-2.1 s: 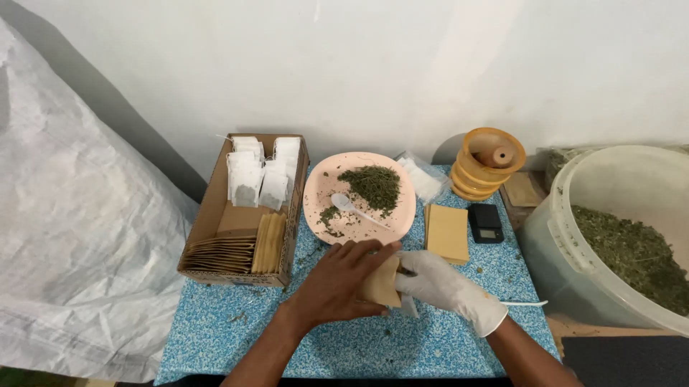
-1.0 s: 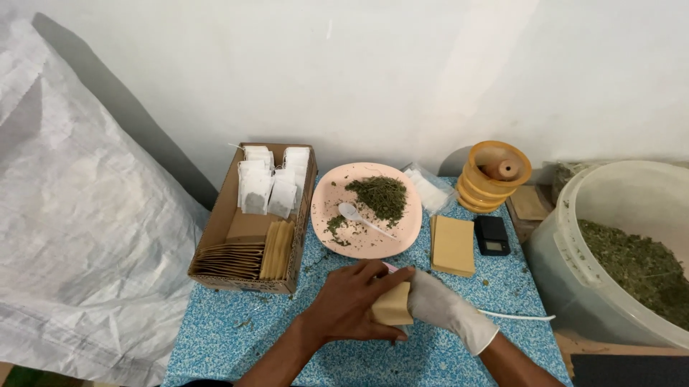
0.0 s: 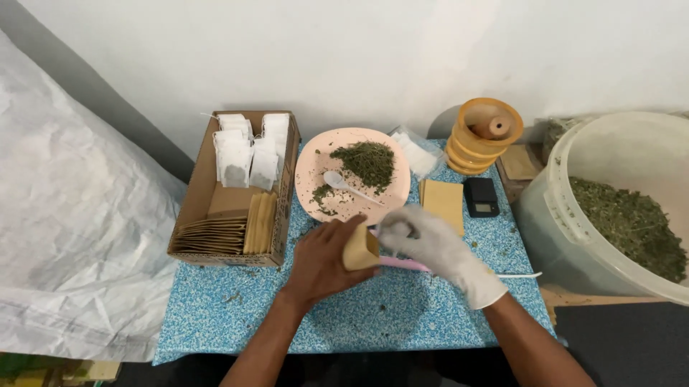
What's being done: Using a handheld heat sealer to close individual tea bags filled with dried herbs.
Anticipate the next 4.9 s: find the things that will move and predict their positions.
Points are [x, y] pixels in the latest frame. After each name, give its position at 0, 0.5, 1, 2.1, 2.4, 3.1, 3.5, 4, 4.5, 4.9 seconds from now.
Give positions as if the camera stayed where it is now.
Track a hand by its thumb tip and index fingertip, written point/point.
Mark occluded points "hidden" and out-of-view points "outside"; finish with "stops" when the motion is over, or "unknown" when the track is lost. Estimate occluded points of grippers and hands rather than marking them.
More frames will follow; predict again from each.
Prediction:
brown kraft paper pouch: [361, 248] [354, 248] [354, 248] [340, 243] [337, 242] [330, 243] [341, 246] [349, 267] [353, 267] [355, 269]
white filled tea bag: [392, 236] [383, 228] [372, 227] [345, 231] hidden hidden hidden hidden hidden hidden
left hand: [377, 272]/[365, 220] [378, 267]/[353, 217] [382, 269]/[351, 213] [367, 247]/[332, 219] [363, 244]/[330, 221] [358, 239]/[328, 224] [361, 260]/[347, 227] [365, 292]/[380, 257] [365, 287]/[376, 244] [364, 286]/[374, 245]
right hand: [379, 238]/[380, 221] [393, 224]/[386, 212] [379, 224]/[372, 211] [349, 234]/[348, 227] [347, 232]/[346, 230] [324, 258]/[331, 243] [359, 247]/[354, 240] [363, 281]/[364, 278] [363, 290]/[388, 287] [366, 285]/[392, 284]

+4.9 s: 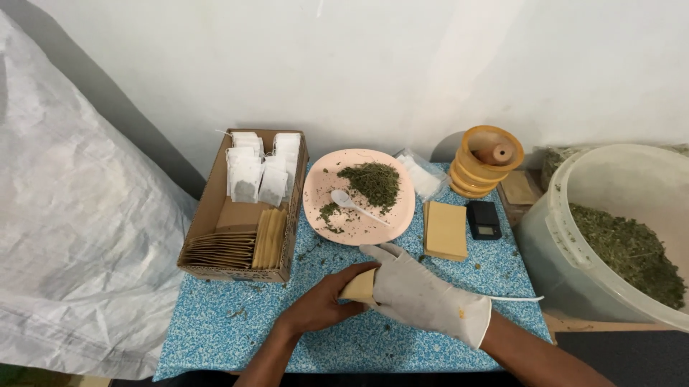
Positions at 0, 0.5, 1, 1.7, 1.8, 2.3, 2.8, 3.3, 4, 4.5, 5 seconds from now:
brown kraft paper pouch: [360, 287] [362, 284] [356, 272] [354, 270] [358, 267] [365, 278] [366, 280] [367, 289] [365, 296] [368, 282] [347, 270]
left hand: [369, 305]/[379, 264] [368, 296]/[381, 264] [368, 287]/[379, 248] [366, 274]/[365, 263] [367, 277]/[374, 259] [366, 281]/[372, 279] [355, 271]/[358, 274] [356, 269]/[357, 274] [358, 260]/[364, 255] [367, 271]/[372, 268] [342, 258]/[348, 268]
right hand: [371, 304]/[396, 304] [367, 302]/[378, 297] [384, 276]/[368, 253] [352, 281]/[347, 263] [361, 276]/[357, 262] [360, 288]/[354, 272] [364, 280]/[369, 296] [364, 280]/[370, 292] [377, 264]/[371, 274] [382, 260]/[375, 264] [401, 300]/[409, 260]

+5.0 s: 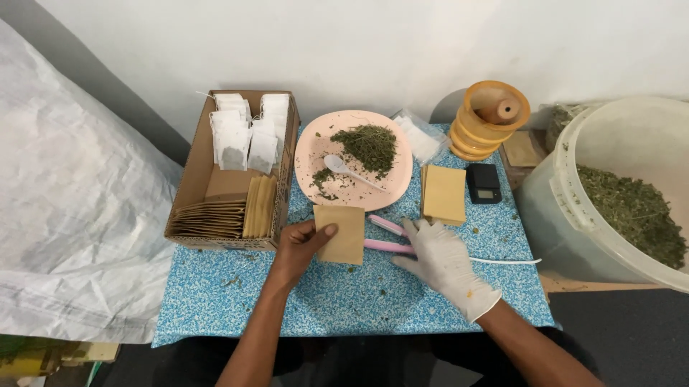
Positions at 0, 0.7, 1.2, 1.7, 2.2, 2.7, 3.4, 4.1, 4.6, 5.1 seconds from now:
brown kraft paper pouch: [340, 234] [350, 248] [352, 253] [352, 253] [352, 254] [353, 259] [363, 260] [362, 253] [358, 242] [355, 247]
pink handheld heat sealer: [401, 240] [396, 236] [369, 236] [369, 234] [368, 234] [367, 238] [372, 242] [374, 241] [371, 236] [369, 235]
left hand: [335, 223]/[342, 233] [344, 240]/[348, 236] [347, 241]/[350, 243] [346, 242]/[352, 243] [346, 242]/[352, 242] [349, 249]/[345, 219] [357, 249]/[374, 240] [356, 249]/[361, 243] [351, 243]/[345, 239] [353, 241]/[339, 235]
right hand: [396, 263]/[406, 224] [395, 253]/[395, 221] [372, 250]/[369, 224] [371, 247]/[366, 224] [370, 245]/[366, 225] [365, 248]/[363, 231] [370, 253]/[375, 239] [368, 254]/[372, 235] [366, 250]/[366, 229] [366, 248]/[364, 229]

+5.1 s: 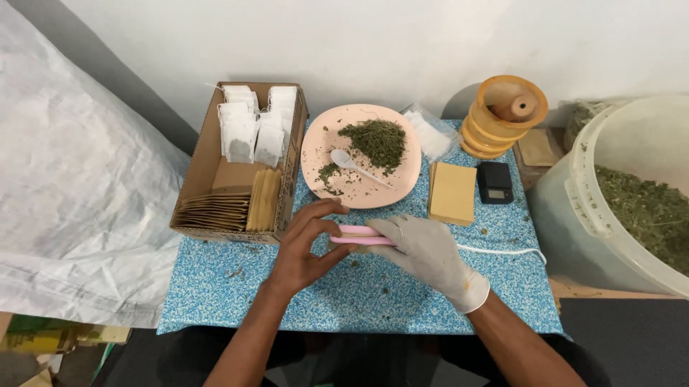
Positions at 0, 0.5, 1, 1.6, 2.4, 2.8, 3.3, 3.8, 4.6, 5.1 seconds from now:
pink handheld heat sealer: [371, 235] [374, 234] [377, 228] [380, 229] [379, 232] [381, 231] [386, 234] stops
left hand: [356, 241]/[341, 234] [361, 247]/[390, 243] [356, 240]/[357, 208] [351, 234]/[359, 234] [359, 236]/[359, 210] [364, 238]/[363, 218] [367, 240]/[385, 236] [368, 239]/[386, 232] [358, 239]/[368, 223] [367, 248]/[388, 238]
right hand: [369, 247]/[368, 228] [370, 248]/[372, 226] [377, 244]/[376, 218] [382, 241]/[379, 218] [379, 245]/[377, 221] [380, 244]/[378, 222] [381, 245]/[378, 224] [381, 246]/[377, 223] [381, 247]/[380, 228] [378, 249]/[379, 235]

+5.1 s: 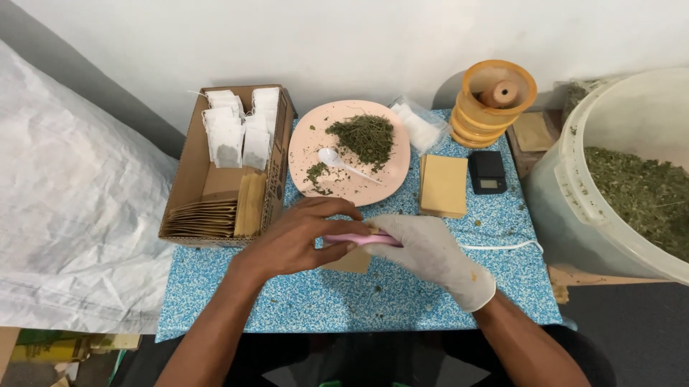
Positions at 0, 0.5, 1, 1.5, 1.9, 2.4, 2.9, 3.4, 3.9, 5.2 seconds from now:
brown kraft paper pouch: [350, 257] [347, 254] [349, 250] [350, 253] [353, 258] [352, 254] [354, 242] [351, 249] [347, 253] [220, 188]
pink handheld heat sealer: [369, 238] [369, 235] [369, 234] [368, 236] [371, 237] [371, 236] [379, 223] [373, 227] [373, 228] [390, 237]
left hand: [349, 248]/[370, 237] [350, 244]/[366, 230] [331, 239]/[339, 225] [348, 245]/[360, 223] [354, 247]/[374, 234] [350, 247]/[366, 234] [349, 262]/[356, 249] [344, 244]/[350, 245] [338, 238]/[346, 247] [213, 177]/[213, 181]
right hand: [364, 248]/[365, 233] [367, 249]/[368, 230] [369, 246]/[369, 228] [369, 249]/[369, 226] [368, 250]/[366, 228] [369, 247]/[368, 225] [382, 236]/[382, 216] [375, 240]/[373, 221] [368, 246]/[368, 219] [383, 261]/[385, 225]

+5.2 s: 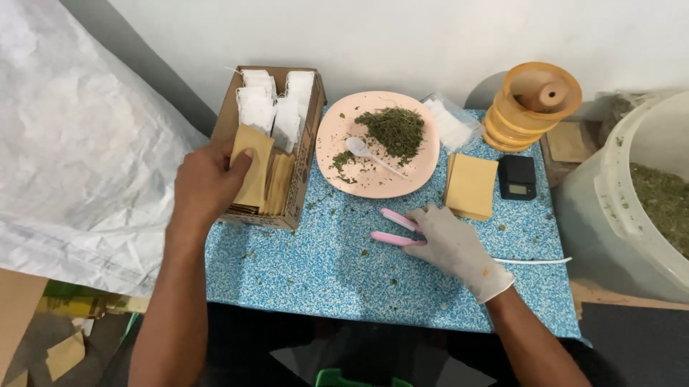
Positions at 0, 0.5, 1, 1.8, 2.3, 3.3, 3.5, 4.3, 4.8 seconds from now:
brown kraft paper pouch: [251, 166] [264, 170] [269, 180] hidden hidden hidden hidden hidden hidden
pink handheld heat sealer: [410, 232] [410, 234] [410, 232] [412, 228] [412, 227] [408, 221] [424, 226] stops
left hand: [246, 154]/[245, 158] [261, 160]/[255, 145] [266, 168]/[265, 144] [268, 187]/[269, 163] [274, 191]/[278, 174] [276, 193]/[280, 183] [297, 193]/[302, 182] [363, 222]/[346, 239] [361, 227]/[347, 238]
right hand: [402, 255]/[407, 220] [405, 254]/[408, 220] [405, 253]/[408, 220] [408, 248]/[409, 217] [407, 246]/[411, 215] [388, 228]/[391, 207] [372, 249]/[372, 241] [369, 257]/[377, 258] [367, 253]/[373, 259]

